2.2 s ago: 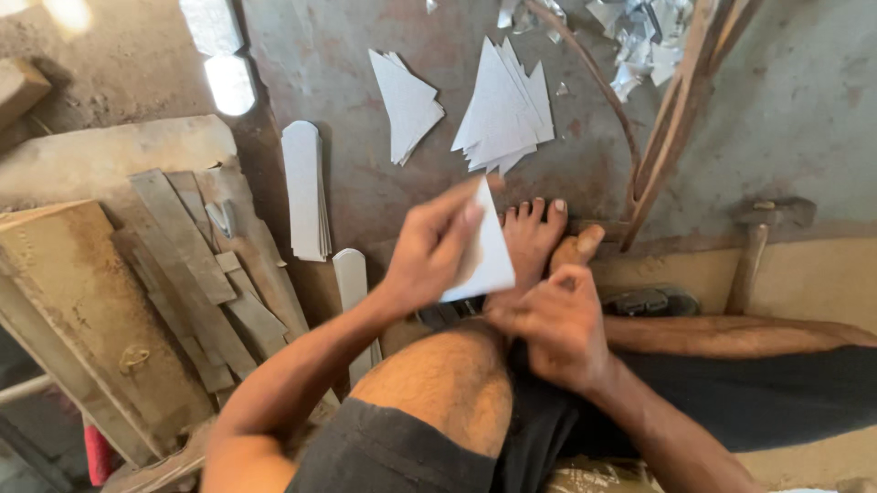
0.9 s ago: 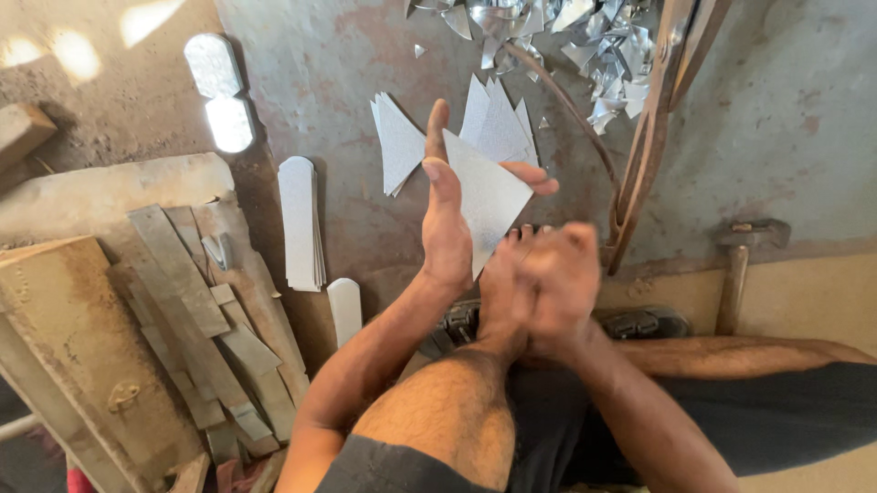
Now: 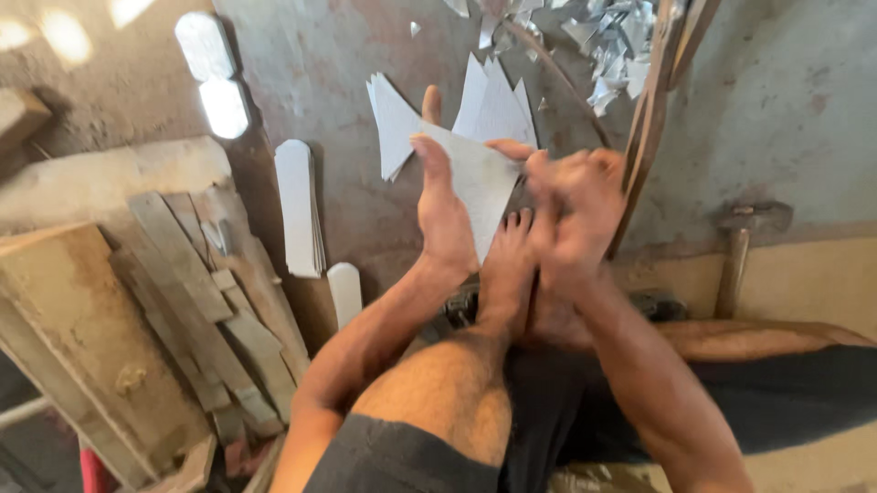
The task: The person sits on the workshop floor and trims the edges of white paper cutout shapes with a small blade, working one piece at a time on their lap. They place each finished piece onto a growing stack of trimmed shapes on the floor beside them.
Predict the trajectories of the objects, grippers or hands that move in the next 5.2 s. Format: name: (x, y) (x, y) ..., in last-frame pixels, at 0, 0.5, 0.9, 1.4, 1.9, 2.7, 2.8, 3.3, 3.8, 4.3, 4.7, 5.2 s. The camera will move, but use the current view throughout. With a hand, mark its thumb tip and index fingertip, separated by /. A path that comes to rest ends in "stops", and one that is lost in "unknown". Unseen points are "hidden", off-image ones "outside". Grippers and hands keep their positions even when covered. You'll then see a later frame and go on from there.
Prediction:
small grey blade: hidden (560, 239) (518, 265) hidden hidden (567, 247) (555, 230) (528, 231) (499, 232) (467, 233) (573, 255) hidden
white triangular cutout: (478, 181) (477, 186) (480, 301) (474, 304) (467, 285) (501, 108) stops
white triangular cutout: (393, 125) (393, 125) (393, 125) (393, 125) (393, 125) (429, 162) (447, 183) (478, 182) (471, 158) (460, 155) (477, 245) (474, 295)
left hand: (408, 141)/(429, 93) (436, 131)/(444, 103) (492, 264)/(502, 231) (475, 268)/(491, 240) (478, 240)/(497, 223) (435, 122)/(429, 83) (436, 156)/(448, 98) (414, 141)/(447, 81) (396, 130)/(417, 66) (388, 124)/(419, 68) (491, 225)/(491, 194) (474, 269)/(490, 237)
right hand: (526, 199)/(525, 181) (552, 241)/(573, 212) (528, 266)/(532, 256) (522, 266)/(503, 255) (516, 328)/(489, 323) (557, 250)/(566, 231) (545, 238)/(555, 213) (522, 216)/(518, 199) (515, 221)/(505, 214) (493, 235)/(485, 213) (558, 259)/(575, 236) (517, 275)/(499, 265)

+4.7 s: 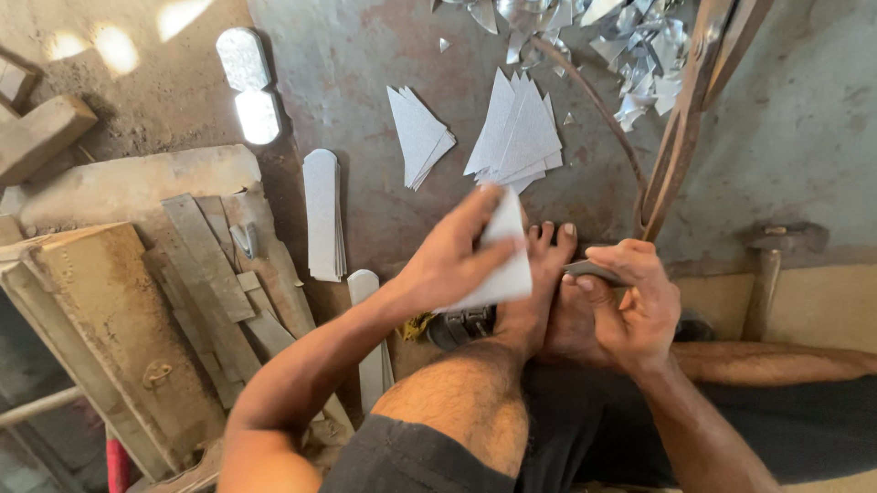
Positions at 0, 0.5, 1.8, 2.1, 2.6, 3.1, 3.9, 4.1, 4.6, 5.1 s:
small grey blade: (596, 271) hidden (620, 286) (603, 274) (569, 214) (562, 228) (553, 250) (551, 255) (515, 264) (533, 275)
white triangular cutout: (502, 260) (495, 309) (520, 131) stops
white triangular cutout: (418, 134) (418, 134) (418, 134) (414, 131) (505, 216) (509, 211) (480, 192) (488, 199) (493, 316) (489, 311)
left hand: (514, 238)/(515, 208) (494, 281)/(511, 250) (470, 115)/(422, 59) (429, 127)/(389, 72) (472, 166)/(503, 110) (430, 164)/(452, 106) (416, 164)/(435, 115) (462, 139)/(473, 118) (496, 284)/(510, 248) (492, 281)/(510, 252)
right hand: (580, 275)/(599, 252) (538, 290)/(520, 279) (611, 286)/(615, 274) (594, 276)/(601, 261) (558, 231)/(560, 216) (541, 256)/(543, 245) (515, 258)/(505, 250) (546, 265)/(559, 242) (539, 286)/(527, 279) (542, 282)/(521, 273)

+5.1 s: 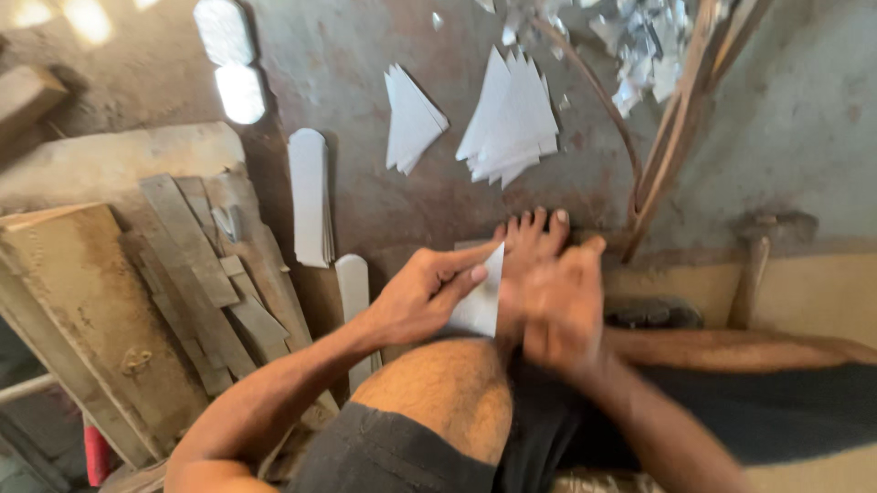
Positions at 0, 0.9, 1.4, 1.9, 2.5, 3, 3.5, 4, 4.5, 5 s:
small grey blade: (525, 262) (557, 282) (581, 268) (561, 198) hidden hidden hidden (571, 284) hidden hidden
white triangular cutout: (480, 299) (501, 129) (508, 110) stops
white triangular cutout: (412, 118) (412, 118) (415, 119) (501, 193) (499, 194) (485, 186) (482, 190) (496, 283) (486, 299) (480, 301)
left hand: (483, 268)/(502, 239) (499, 103)/(479, 51) (438, 118)/(413, 78) (482, 144)/(510, 99) (436, 135)/(449, 83) (414, 138)/(432, 98) (405, 135)/(434, 89) (510, 278)/(516, 239) (485, 272)/(503, 236) (490, 269)/(516, 232)
right hand: (533, 270)/(513, 261) (563, 291)/(559, 280) (575, 272)/(581, 256) (553, 214)/(565, 194) (533, 218)/(534, 204) (513, 243)/(517, 237) (521, 242)/(527, 240) (559, 286)/(573, 267) (528, 268)/(528, 265) (523, 299)/(501, 292)

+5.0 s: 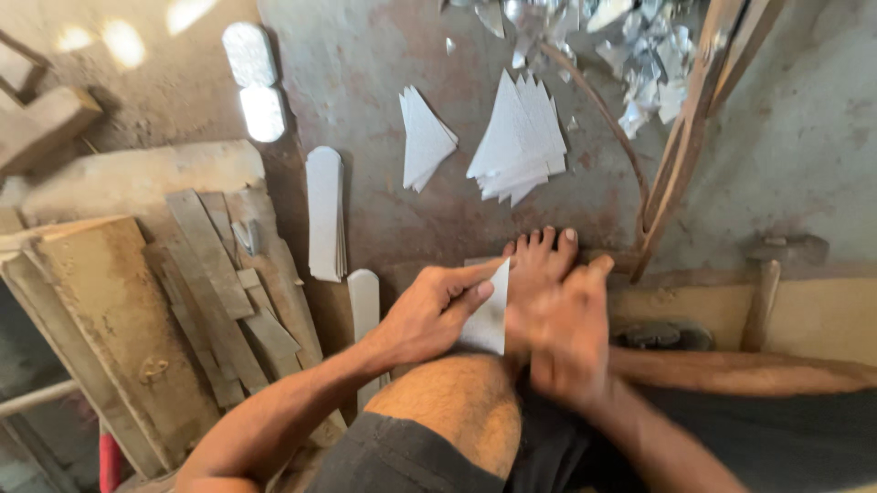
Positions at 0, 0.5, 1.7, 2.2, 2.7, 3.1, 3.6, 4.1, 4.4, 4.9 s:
small grey blade: hidden hidden (625, 287) (688, 229) outside hidden hidden hidden (665, 246) (623, 282)
white triangular cutout: (489, 315) (495, 316) (513, 135) stops
left hand: (499, 284)/(525, 248) (489, 290)/(508, 260) (445, 158)/(422, 121) (219, 216)/(177, 200) (256, 241)/(204, 205) (274, 224)/(238, 189) (257, 216)/(227, 182) (235, 248)/(188, 214) (207, 211)/(173, 183) (463, 141)/(396, 91)
right hand: (531, 314)/(509, 307) (538, 301)/(516, 291) (615, 288)/(634, 266) (659, 226)/(677, 208) (454, 34)/outside (332, 81)/(330, 50) (290, 67)/(291, 39) (422, 76)/(420, 34) (635, 239)/(636, 207) (604, 275)/(602, 255)

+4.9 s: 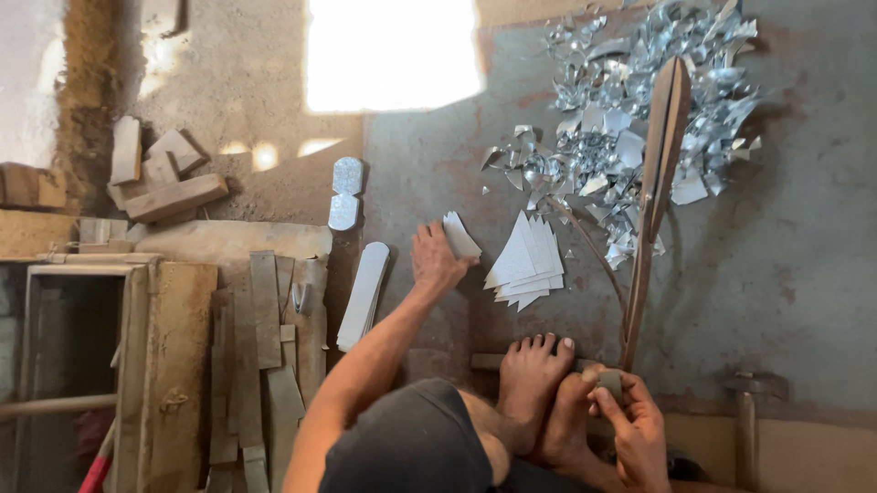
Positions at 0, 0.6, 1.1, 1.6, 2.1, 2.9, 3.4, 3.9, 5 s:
small grey blade: (610, 385) (549, 335) (520, 325) hidden hidden (569, 379) hidden hidden (590, 388)
white triangular cutout: (460, 238) (489, 285) (504, 297) (505, 286) (510, 285) (507, 340) (500, 344) (499, 345) (539, 215)
left hand: (486, 249)/(444, 209) (493, 270)/(503, 221) (474, 259)/(497, 235) (473, 249)/(493, 226) (473, 245)/(489, 219) (514, 349)/(526, 330) (498, 350)/(517, 324) (500, 350)/(517, 332) (471, 235)/(440, 191)
right hand: (593, 376)/(592, 359) (544, 342)/(554, 313) (539, 330)/(538, 314) (523, 346)/(518, 322) (535, 317)/(540, 299) (558, 382)/(572, 363) (530, 376)/(514, 365) (529, 390)/(515, 379) (584, 387)/(595, 373)

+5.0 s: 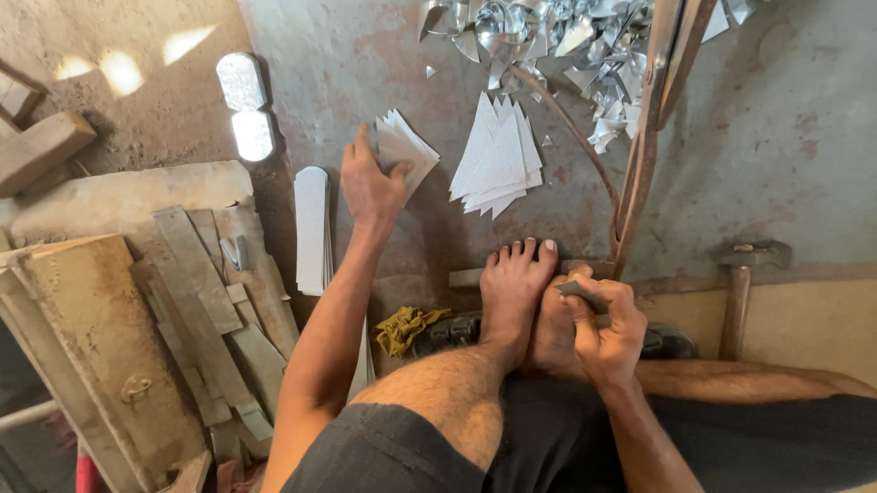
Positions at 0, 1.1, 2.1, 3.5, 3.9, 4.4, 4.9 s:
small grey blade: (580, 294) hidden (591, 217) hidden hidden hidden (620, 302)
white triangular cutout: (401, 151) (508, 203) (516, 213) (484, 316) (485, 317) (477, 310) (497, 156)
left hand: (421, 142)/(369, 88) (448, 149)/(477, 103) (464, 181)/(476, 113) (487, 292)/(505, 263) (484, 289)/(501, 266) (485, 273)/(503, 250) (443, 145)/(384, 82)
right hand: (573, 294)/(584, 279) (544, 227)/(548, 235) (586, 214)/(605, 205) (519, 309)/(508, 306) (528, 312)/(511, 305) (521, 349)/(498, 344) (606, 302)/(625, 287)

